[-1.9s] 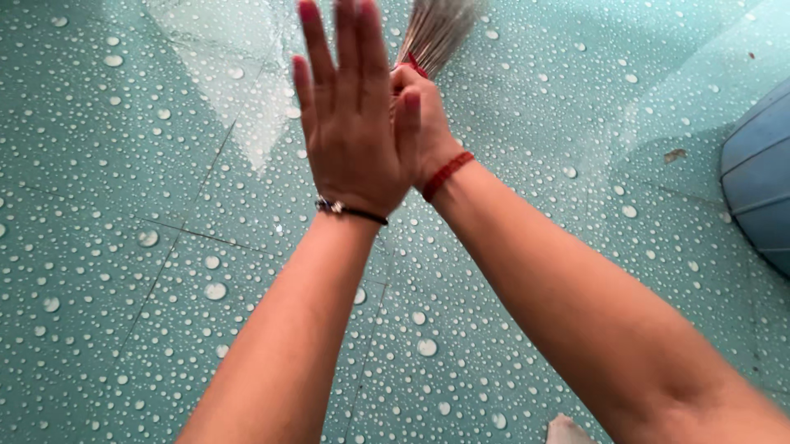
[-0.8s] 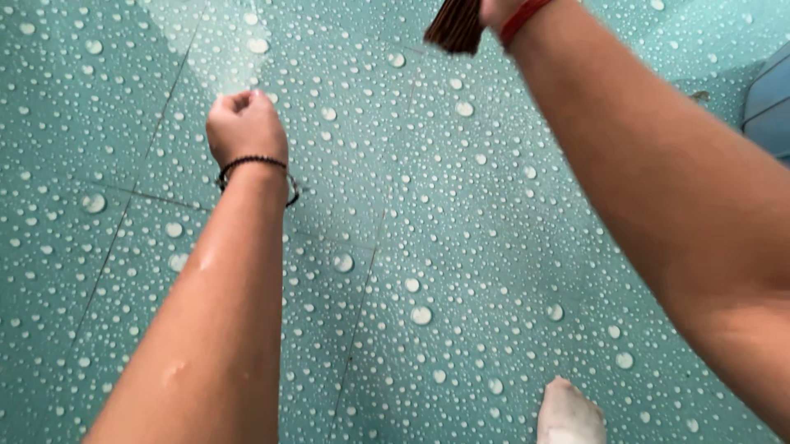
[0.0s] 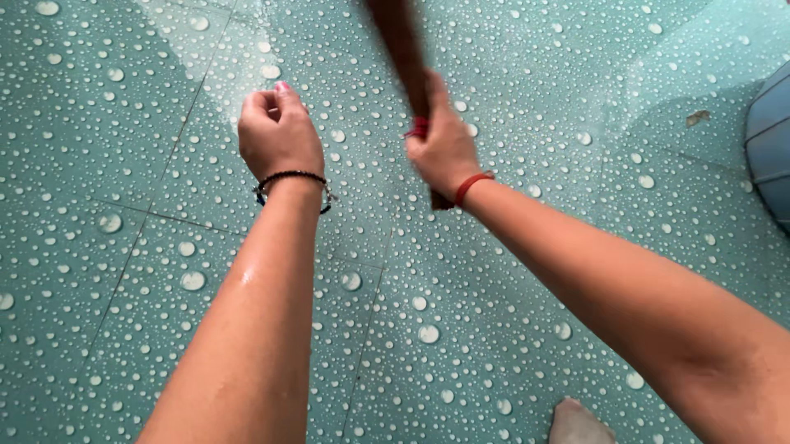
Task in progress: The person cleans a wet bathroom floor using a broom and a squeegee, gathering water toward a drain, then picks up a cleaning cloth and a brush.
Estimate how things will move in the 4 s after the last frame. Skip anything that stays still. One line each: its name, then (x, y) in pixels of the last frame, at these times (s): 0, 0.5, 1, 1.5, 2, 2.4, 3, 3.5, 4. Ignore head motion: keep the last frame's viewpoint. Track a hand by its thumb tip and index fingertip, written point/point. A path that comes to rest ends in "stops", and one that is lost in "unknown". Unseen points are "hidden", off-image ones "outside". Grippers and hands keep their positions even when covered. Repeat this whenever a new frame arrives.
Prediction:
stick broom with red binding: (402, 52) (484, 67) (646, 86) (407, 104) (751, 304) outside (765, 241) (787, 231) (310, 141)
left hand: (283, 85)/(289, 105) (336, 125)/(324, 121) (335, 144)/(326, 123) (382, 134)/(385, 128) (561, 191)/(552, 190) (548, 216)/(547, 213) (537, 221)/(536, 216) (516, 219)/(514, 215) (521, 153)/(511, 152)
right hand: (420, 136)/(437, 71) (544, 175)/(528, 129) (631, 163)/(636, 150) (492, 220)/(482, 176) (722, 411)/(750, 375) (709, 339)/(722, 332) (725, 275)/(723, 265) (725, 269)/(764, 258) (433, 295)/(432, 282)

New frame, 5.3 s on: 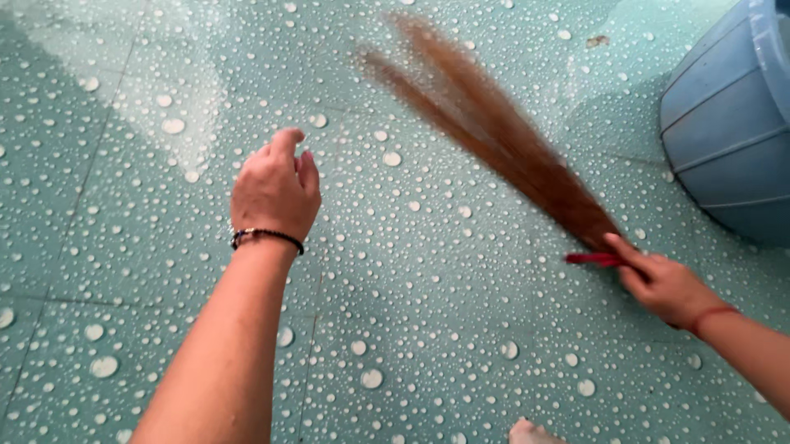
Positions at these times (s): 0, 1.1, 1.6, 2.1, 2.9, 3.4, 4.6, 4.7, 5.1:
stick broom with red binding: (518, 158) (447, 54) (184, 106) (527, 57) outside outside (594, 47) (603, 50) (654, 59)
left hand: (304, 155)/(296, 136) (297, 189)/(278, 170) (206, 199)/(194, 189) (260, 107)/(256, 95) (253, 54)/(248, 45) (213, 35)/(203, 32) (407, 93)/(402, 88) (409, 94)/(403, 89) (409, 102)/(404, 98)
right hand: (623, 276)/(611, 235) (423, 143)/(441, 89) (321, 189)/(276, 162) (525, 147)/(543, 112) (358, 38)/(363, 12) (297, 82)/(260, 46) (578, 72)/(600, 62) (569, 94)/(585, 83) (629, 116)/(629, 108)

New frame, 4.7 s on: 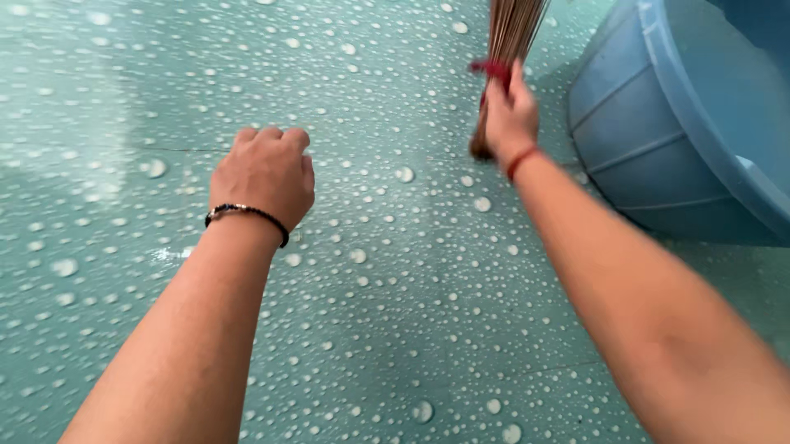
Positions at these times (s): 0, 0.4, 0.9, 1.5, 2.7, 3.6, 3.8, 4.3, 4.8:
stick broom with red binding: (511, 35) (565, 34) (436, 28) (294, 28) (113, 49) outside outside outside outside
cream plastic mug: hidden hidden hidden (3, 140) (3, 140) (3, 140) (3, 140) outside outside
left hand: (306, 163)/(299, 157) (309, 171)/(303, 165) (279, 182)/(273, 172) (3, 189)/(5, 178) outside outside outside outside outside
right hand: (488, 90)/(504, 71) (555, 98)/(554, 88) (419, 93)/(450, 60) outside/(236, 12) outside outside outside outside outside

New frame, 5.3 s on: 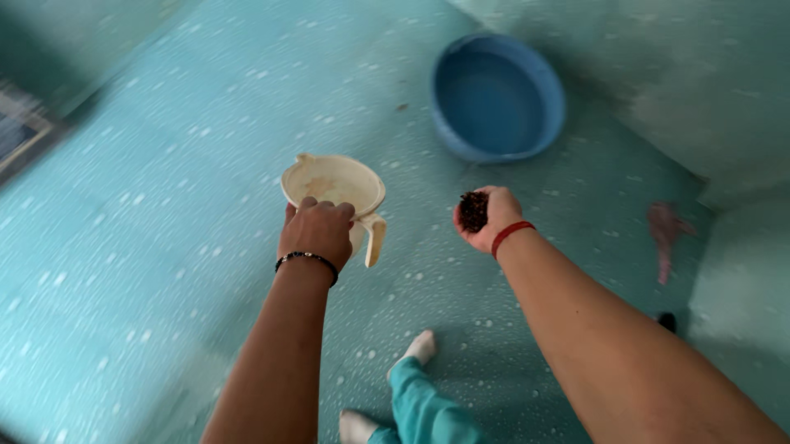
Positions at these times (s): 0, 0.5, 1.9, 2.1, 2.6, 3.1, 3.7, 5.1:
stick broom with red binding: (473, 210) (699, 101) outside outside outside (771, 75) stops
cream plastic mug: (334, 191) (535, 59) (787, 22) (787, 35) (781, 46) (773, 45) outside outside
pink cleaning cloth: (665, 232) (665, 232) (665, 232) (665, 232) (665, 232) (665, 232) outside outside
left hand: (348, 226)/(346, 221) (544, 87)/(536, 86) (767, 44)/(759, 47) (766, 60)/(758, 60) (753, 73)/(745, 72) (743, 79)/(737, 77) (784, 114)/outside outside
right hand: (483, 193)/(476, 196) (667, 126)/(659, 132) (784, 104)/outside (785, 125)/(789, 115) (766, 169)/(757, 161) (780, 147)/outside (784, 167)/(788, 160) outside

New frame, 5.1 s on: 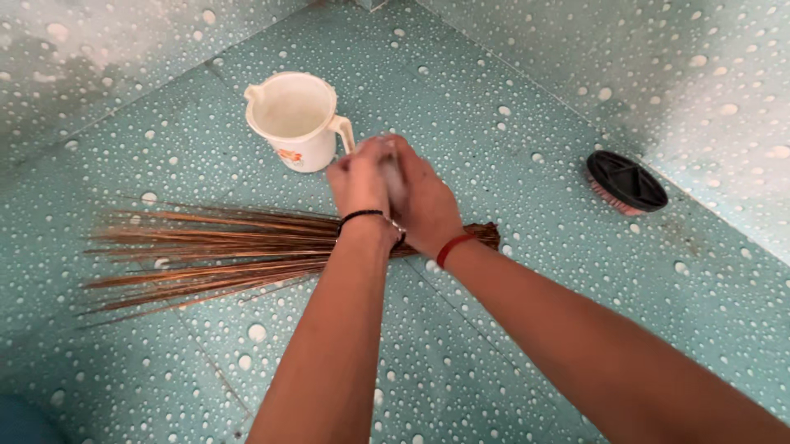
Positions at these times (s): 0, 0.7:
pink cleaning cloth: (394, 176) (391, 267)
left hand: (381, 154)/(361, 159) (380, 241)/(391, 222)
right hand: (380, 194)/(392, 137) (390, 279)/(376, 274)

